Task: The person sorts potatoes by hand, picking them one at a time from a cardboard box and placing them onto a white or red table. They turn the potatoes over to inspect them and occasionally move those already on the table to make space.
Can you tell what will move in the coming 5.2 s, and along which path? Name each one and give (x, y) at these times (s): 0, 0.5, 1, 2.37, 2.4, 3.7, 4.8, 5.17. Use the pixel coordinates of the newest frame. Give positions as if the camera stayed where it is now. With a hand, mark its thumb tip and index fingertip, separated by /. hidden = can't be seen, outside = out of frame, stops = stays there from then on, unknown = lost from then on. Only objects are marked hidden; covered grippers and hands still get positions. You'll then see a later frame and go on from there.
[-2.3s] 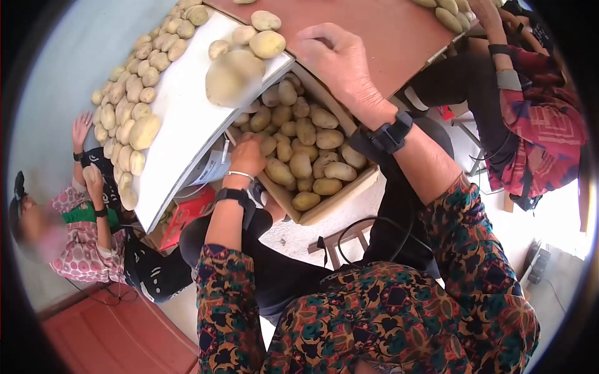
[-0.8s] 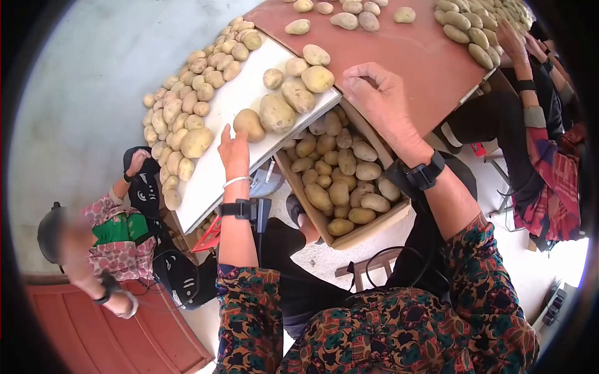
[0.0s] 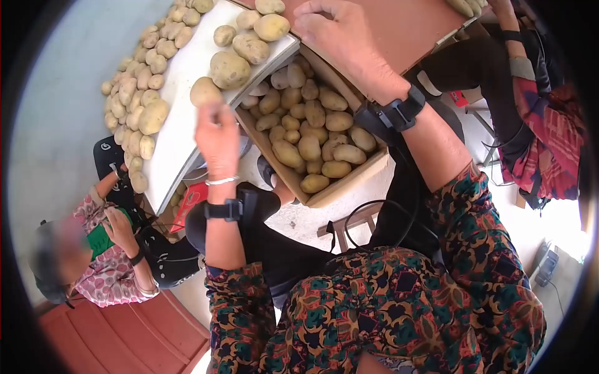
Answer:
large yellow oval potato: hidden hidden (285, 130) (183, 116) stops
left hand: (228, 108)/(218, 101) (292, 163)/(294, 144) (292, 140)/(274, 132) (202, 122)/(172, 120) (208, 123)/(182, 120) (343, 140)/(330, 121) (330, 131)/(333, 132) (331, 132)/(335, 134)
right hand: (304, 15)/(301, 15) (298, 25)/(293, 23) (300, 23)/(294, 22) (300, 24)/(298, 23) (299, 24)/(298, 22) (301, 29)/(297, 29) (301, 16)/(298, 21) (301, 15)/(297, 21)

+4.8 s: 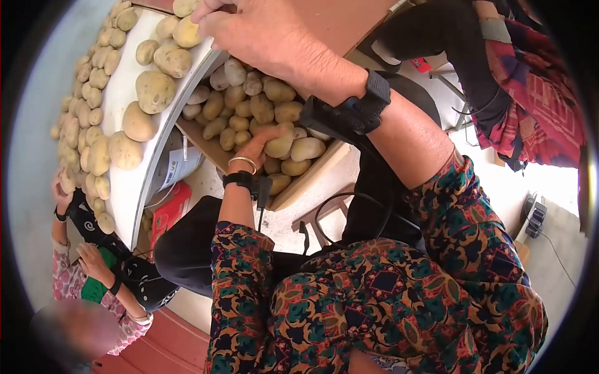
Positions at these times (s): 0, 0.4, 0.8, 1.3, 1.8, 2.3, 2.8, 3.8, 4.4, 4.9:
yellow-brown oblong potato: (279, 143) (279, 146) (262, 144) (207, 182) (139, 211) (117, 184) (119, 184) stops
large pale pinkish potato: hidden hidden (283, 138) (257, 135) (237, 111) (236, 110) (229, 102) (218, 96) (192, 112) (204, 168)
left hand: (281, 128)/(285, 126) (281, 129)/(287, 128) (257, 128)/(265, 128) (178, 175)/(216, 156) (122, 207)/(132, 189) (128, 182)/(112, 173) (130, 185)/(110, 176) (141, 176)/(113, 181) (128, 174)/(96, 168) (211, 196)/(170, 170)
right hand: (203, 14)/(204, 21) (203, 13)/(202, 21) (203, 15)/(195, 20) (219, 130)/(229, 96) (189, 130)/(205, 116) (191, 128)/(204, 112) (181, 115)/(198, 104) (178, 86)/(191, 89) (168, 85)/(176, 96) (174, 188)/(197, 186)

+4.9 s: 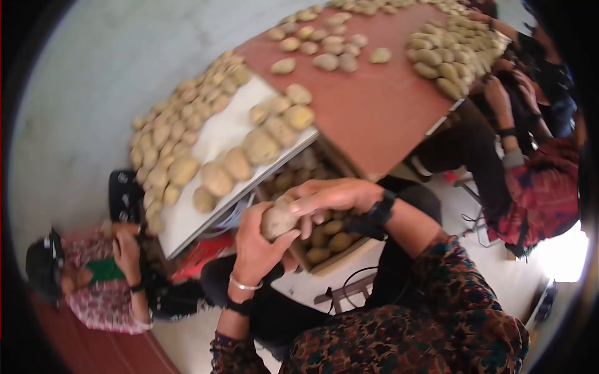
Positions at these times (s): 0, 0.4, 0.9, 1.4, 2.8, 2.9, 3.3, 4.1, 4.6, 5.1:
large pale pinkish potato: (280, 219) (175, 218) (182, 186) stops
long pale potato with a dark scar: hidden hidden hidden hidden hidden hidden (332, 205) (311, 208) (297, 194) (297, 185)
left hand: (294, 233)/(273, 206) (186, 221)/(170, 214) (175, 181)/(179, 182) (177, 180)/(178, 188) (240, 165)/(267, 161) (229, 165)/(261, 162) (210, 163)/(243, 156) (286, 201)/(287, 182) (294, 212)/(292, 181) (281, 215)/(277, 194)
right hand: (295, 211)/(288, 223) (292, 203)/(274, 208) (291, 207)/(275, 208) (294, 205)/(277, 204) (329, 134)/(307, 153) (310, 165)/(303, 180) (339, 212)/(346, 200) (305, 201)/(309, 204) (292, 176)/(286, 193) (304, 170)/(284, 180)

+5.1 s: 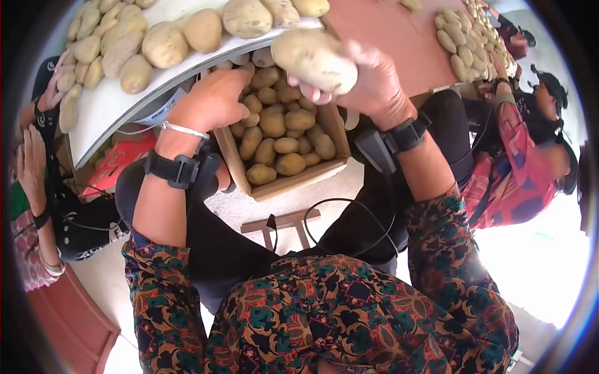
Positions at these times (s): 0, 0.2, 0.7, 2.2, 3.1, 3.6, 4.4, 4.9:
long pale potato with a dark scar: (314, 61) (373, 27) (442, 25) (389, 12) outside outside stops
left hand: (245, 109)/(246, 79) (276, 122)/(277, 108) (309, 129)/(304, 109) (181, 4)/outside outside outside (307, 136)/(308, 122) (327, 151)/(325, 134)
right hand: (347, 42)/(288, 51) (415, 22)/(341, 6) (476, 31)/outside (421, 6)/outside (402, 5)/outside outside (461, 23)/(443, 11) (462, 25)/(429, 3)

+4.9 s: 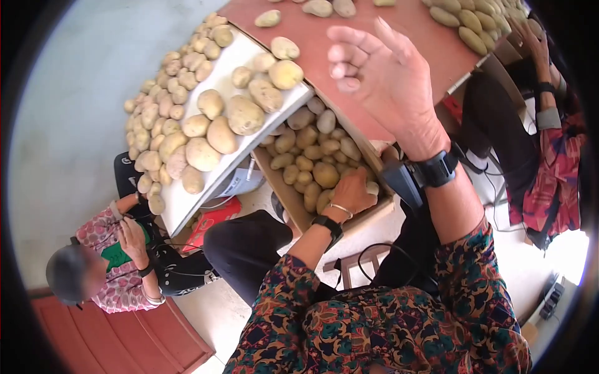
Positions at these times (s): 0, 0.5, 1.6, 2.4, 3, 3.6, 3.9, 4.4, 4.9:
small yellow oblong potato: (371, 189) (220, 101) (225, 94) stops
round golden potato: (325, 174) (325, 174) (325, 174) (328, 182) (288, 113) (240, 30) (245, 39) (244, 43) (243, 47)
left hand: (370, 194)/(365, 178) (224, 99)/(212, 100) (317, 182)/(319, 176) (328, 194)/(324, 167) (262, 121)/(284, 106) (258, 115)/(275, 108) (256, 116)/(265, 104) (252, 118)/(258, 106) (244, 119)/(249, 108)
right hand: (386, 22)/(331, 35) (376, 38)/(335, 51) (379, 29)/(337, 43) (362, 40)/(323, 49) (270, 143)/(273, 88) (239, 43)/(237, 20) (252, 44)/(240, 34) (240, 57)/(240, 46) (220, 35)/(221, 4)

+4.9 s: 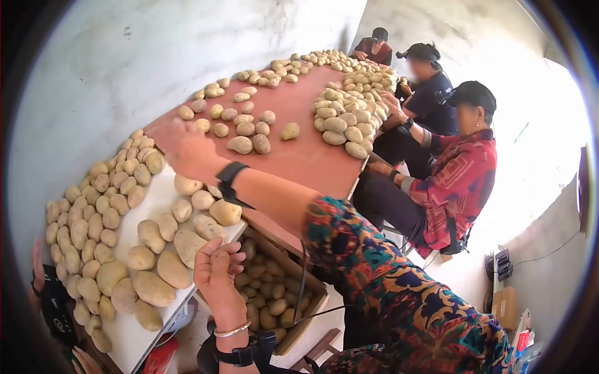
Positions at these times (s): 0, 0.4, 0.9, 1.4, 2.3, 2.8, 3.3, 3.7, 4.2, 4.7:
small blemished yellow potato: hidden hidden hidden hidden (241, 297) (159, 188) (148, 226) stops
left hand: (222, 249)/(219, 240) (174, 262)/(174, 248) (129, 276)/(134, 259) (125, 281)/(132, 260) (129, 278)/(132, 262) (127, 279)/(129, 263) (124, 280)/(126, 262) (121, 275)/(122, 260) (114, 280)/(119, 263) (117, 280)/(118, 261)
right hand: (174, 165)/(178, 131) (231, 184)/(226, 181) (274, 281)/(273, 276) (249, 279)/(247, 271) (246, 300)/(233, 283) (161, 198)/(162, 168) (179, 171)/(186, 164) (274, 289)/(273, 281) (275, 307)/(273, 304) (247, 267)/(244, 270)

